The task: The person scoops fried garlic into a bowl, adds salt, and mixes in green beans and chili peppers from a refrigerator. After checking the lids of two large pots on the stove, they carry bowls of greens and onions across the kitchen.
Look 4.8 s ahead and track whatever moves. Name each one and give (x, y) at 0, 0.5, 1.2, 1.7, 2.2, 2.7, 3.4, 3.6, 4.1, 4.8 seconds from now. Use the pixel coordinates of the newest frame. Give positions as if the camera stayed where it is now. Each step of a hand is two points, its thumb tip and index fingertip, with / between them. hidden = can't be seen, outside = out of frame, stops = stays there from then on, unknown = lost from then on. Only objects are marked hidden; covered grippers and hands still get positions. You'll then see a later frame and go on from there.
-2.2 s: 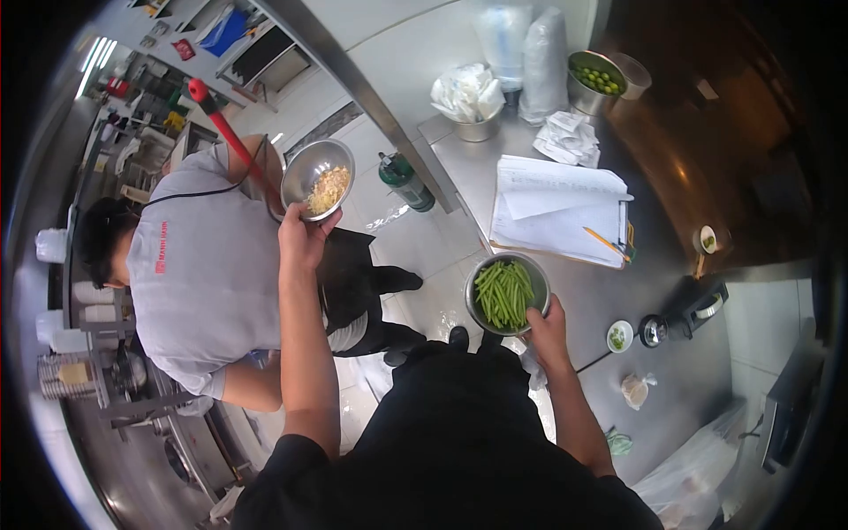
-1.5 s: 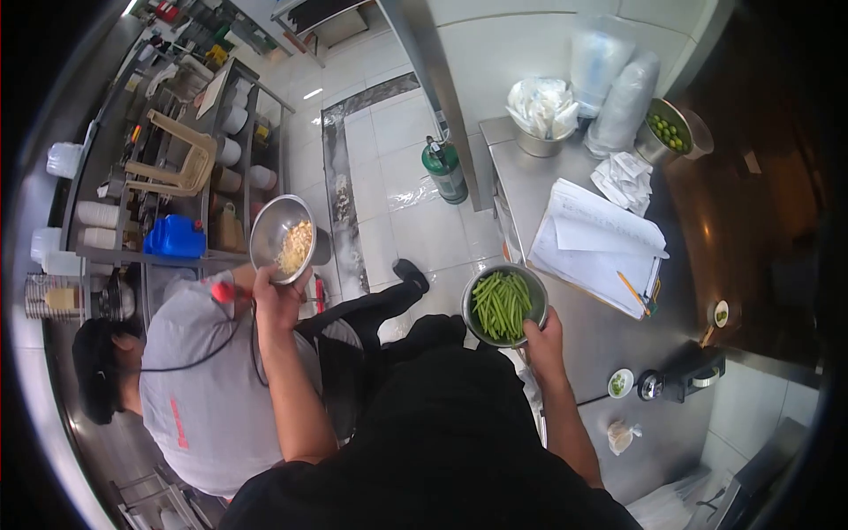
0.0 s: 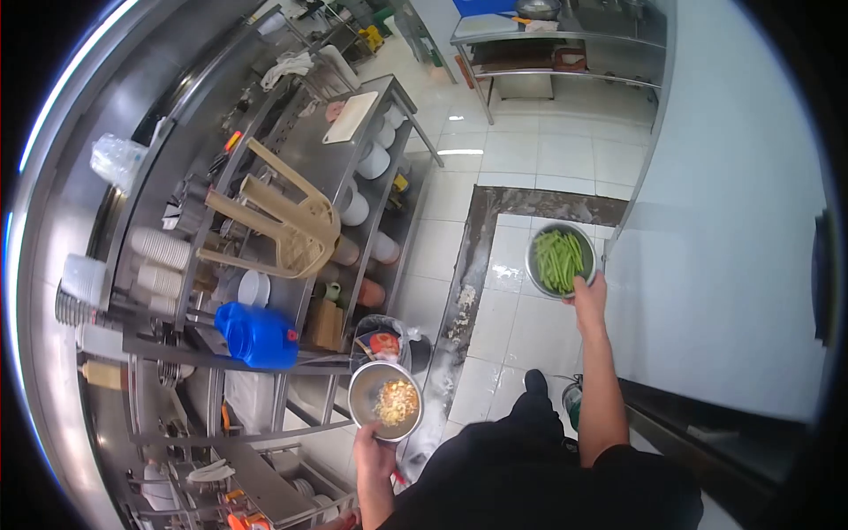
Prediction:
steel bowl of chopped garlic: (386, 400) (386, 321) (479, 111) (490, 71) (622, 43) (744, 76) hidden hidden hidden hidden
steel bowl of green beans: (560, 261) (478, 202) (576, 145) (600, 92) (664, 130) (699, 163) (669, 139) (674, 127) (686, 118) (656, 91)
glass refrigerator door: hidden hidden (779, 236) (779, 236) (779, 236) (779, 236) (779, 236) (784, 220) (802, 203) hidden
left hand: (377, 423)/(380, 409) (373, 330)/(380, 327) (465, 112)/(472, 116) (485, 57)/(486, 66) (627, 38)/(623, 39) (757, 81)/(761, 89) unknown
right hand: (577, 278)/(579, 272) (496, 208)/(496, 205) (586, 152)/(590, 153) (607, 100)/(612, 103) (657, 132)/(662, 140) (688, 161)/(692, 171) (663, 125)/(660, 131) (670, 113)/(666, 120) (681, 104)/(677, 111) (653, 80)/(648, 86)

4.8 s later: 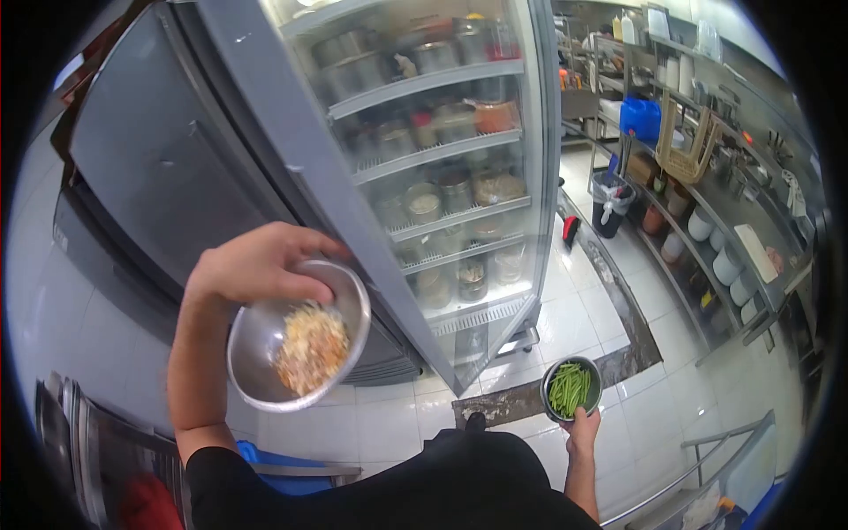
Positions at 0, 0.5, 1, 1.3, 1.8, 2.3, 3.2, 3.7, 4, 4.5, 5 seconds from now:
steel bowl of chopped garlic: (298, 334) (408, 398) (429, 368) (413, 360) (398, 339) (406, 345) (411, 340) (404, 339) (401, 350) (392, 348) (406, 328)
steel bowl of green beans: (571, 390) (601, 448) (563, 394) (525, 198) (464, 11) (438, 24) (436, 28) (387, 21) (335, 56) hidden hidden
glass refrigerator door: (437, 166) (633, 187) (517, 22) stops
shallow steel bowl: hidden (473, 28) (473, 28) (473, 28) (473, 28) (473, 28) (441, 41) (392, 36) (340, 64) hidden hidden
left hand: (333, 293)/(340, 267) (414, 376)/(413, 369) (419, 370)/(423, 364) (401, 361)/(406, 355) (386, 345)/(389, 337) (397, 353)/(396, 345) (401, 347)/(401, 342) (394, 349)/(393, 343) (392, 360)/(390, 353) (384, 360)/(382, 355) (394, 343)/(389, 339)
right hand: (578, 410)/(581, 400) (604, 466)/(612, 454) (580, 407)/(577, 399) (545, 213)/(539, 200) (482, 18)/(483, 17) (451, 33)/(455, 28) (456, 23)/(460, 23) (411, 15)/(411, 15) (356, 35)/(357, 38) (372, 61)/(381, 66) (455, 244)/(456, 246)

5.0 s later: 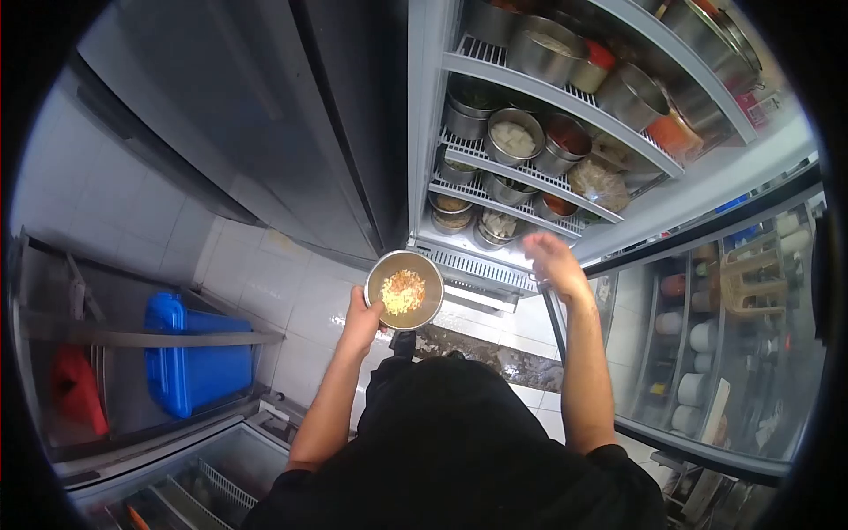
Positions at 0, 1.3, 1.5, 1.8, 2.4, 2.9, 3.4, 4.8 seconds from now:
steel bowl of chopped garlic: (404, 290) (387, 256) (432, 228) (483, 201) (484, 203) (474, 197) (462, 201) (481, 171)
pinch of chopped green chili: hidden hidden hidden hidden (479, 198) (465, 201) (453, 206) (471, 176)
left hand: (381, 303)/(377, 291) (367, 269)/(366, 251) (407, 233)/(410, 219) (459, 199)/(461, 193) (464, 201)/(467, 193) (451, 201)/(454, 192) (440, 208)/(439, 198) (455, 177)/(454, 167)
right hand: (528, 244)/(525, 244) (535, 84)/(542, 80) (542, 86)/(548, 81) (551, 90)/(556, 86) (491, 192)/(482, 179) (526, 117)/(527, 112) (554, 91)/(560, 88) (572, 94)/(577, 91)

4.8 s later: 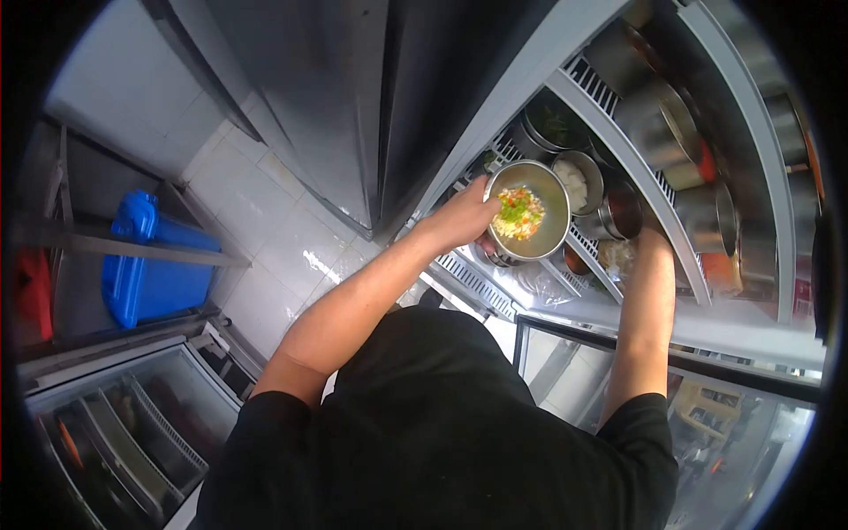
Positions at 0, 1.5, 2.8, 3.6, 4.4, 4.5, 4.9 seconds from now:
steel bowl of chopped garlic: (526, 211) (517, 212) (508, 219) (523, 222) (506, 207) (507, 205) (506, 215)
pinch of chopped green chili: (513, 211) (505, 213) (497, 221) (508, 227) (490, 220) (490, 220) (492, 228)
pinch of chopped red chili: hidden hidden hidden (523, 213) (499, 202) (500, 202) (497, 210)
left hand: (496, 206)/(497, 190) (488, 206)/(490, 192) (480, 213)/(478, 202) (501, 211)/(497, 206) (481, 209)/(482, 193) (480, 210)/(481, 192) (481, 217)/(481, 197)
right hand: (648, 168)/(652, 166) (616, 140)/(623, 136) (599, 141)/(605, 136) (545, 216)/(538, 197) (543, 193)/(540, 186) (567, 164)/(564, 161) (587, 120)/(598, 118)

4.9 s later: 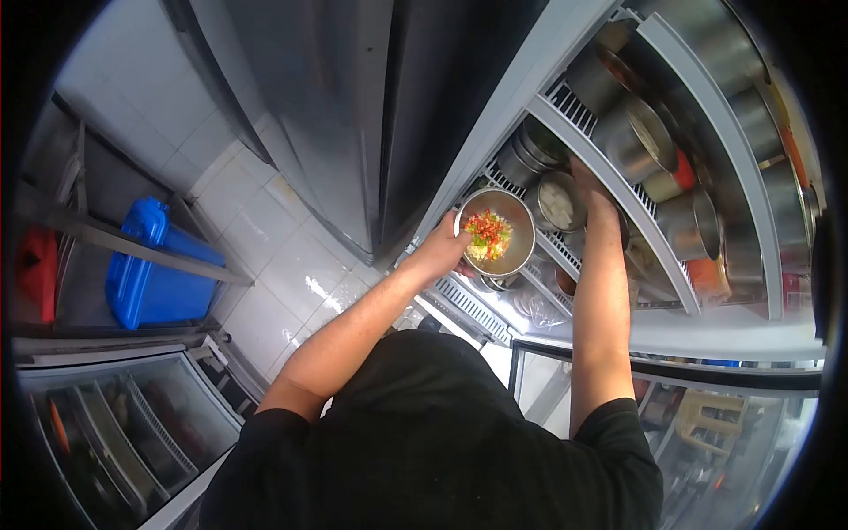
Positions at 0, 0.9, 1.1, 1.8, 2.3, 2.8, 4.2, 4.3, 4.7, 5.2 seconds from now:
steel bowl of chopped garlic: (494, 233) (495, 233) (497, 233) (461, 293) (425, 421) (415, 513) (410, 520) (415, 508) (471, 445) (482, 396)
pinch of chopped red chili: (486, 228) (489, 228) (492, 228) (461, 288) (423, 419) (407, 511) (409, 519) (414, 508) (472, 444) (483, 393)
left hand: (471, 234)/(472, 217) (472, 235)/(472, 220) (475, 237)/(475, 219) (439, 286)/(452, 269) (413, 411)/(432, 405) (404, 512)/(414, 504) (407, 520)/(416, 510) (413, 504)/(422, 495) (471, 437)/(476, 432) (485, 385)/(487, 385)
right hand: (572, 144)/(583, 141) (628, 189)/(632, 190) (628, 189)/(632, 190) (550, 299)/(549, 311) outside outside outside outside outside (260, 452)/(255, 447)

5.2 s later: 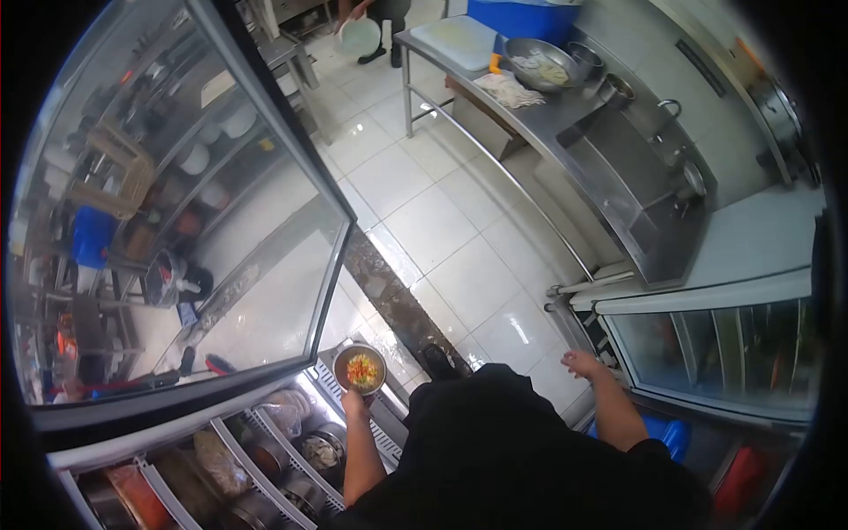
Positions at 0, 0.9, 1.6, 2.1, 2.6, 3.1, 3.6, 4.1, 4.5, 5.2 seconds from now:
steel bowl of chopped garlic: (359, 370) (391, 379) (400, 388) (403, 383) (409, 385) (418, 391) (403, 389) (393, 361) (383, 309) (373, 296)
pinch of chopped red chili: (358, 372) (393, 383) (401, 391) (401, 387) (409, 388) (418, 395) (405, 392) (394, 364) (384, 312) (374, 297)
left hand: (356, 384)/(353, 376) (389, 395)/(389, 389) (398, 408)/(399, 396) (396, 402)/(398, 391) (406, 402)/(404, 396) (415, 413)/(416, 403) (402, 413)/(403, 402) (393, 378)/(392, 371) (382, 324)/(380, 321) (373, 311)/(374, 307)
right hand: (563, 361)/(566, 356) (571, 425)/(571, 421) (571, 449)/(567, 448) (551, 467)/(547, 468) (556, 454)/(552, 454) (561, 455)/(557, 455) (567, 430)/(566, 428) (529, 309)/(529, 303) (486, 234)/(487, 230) (547, 272)/(547, 275)

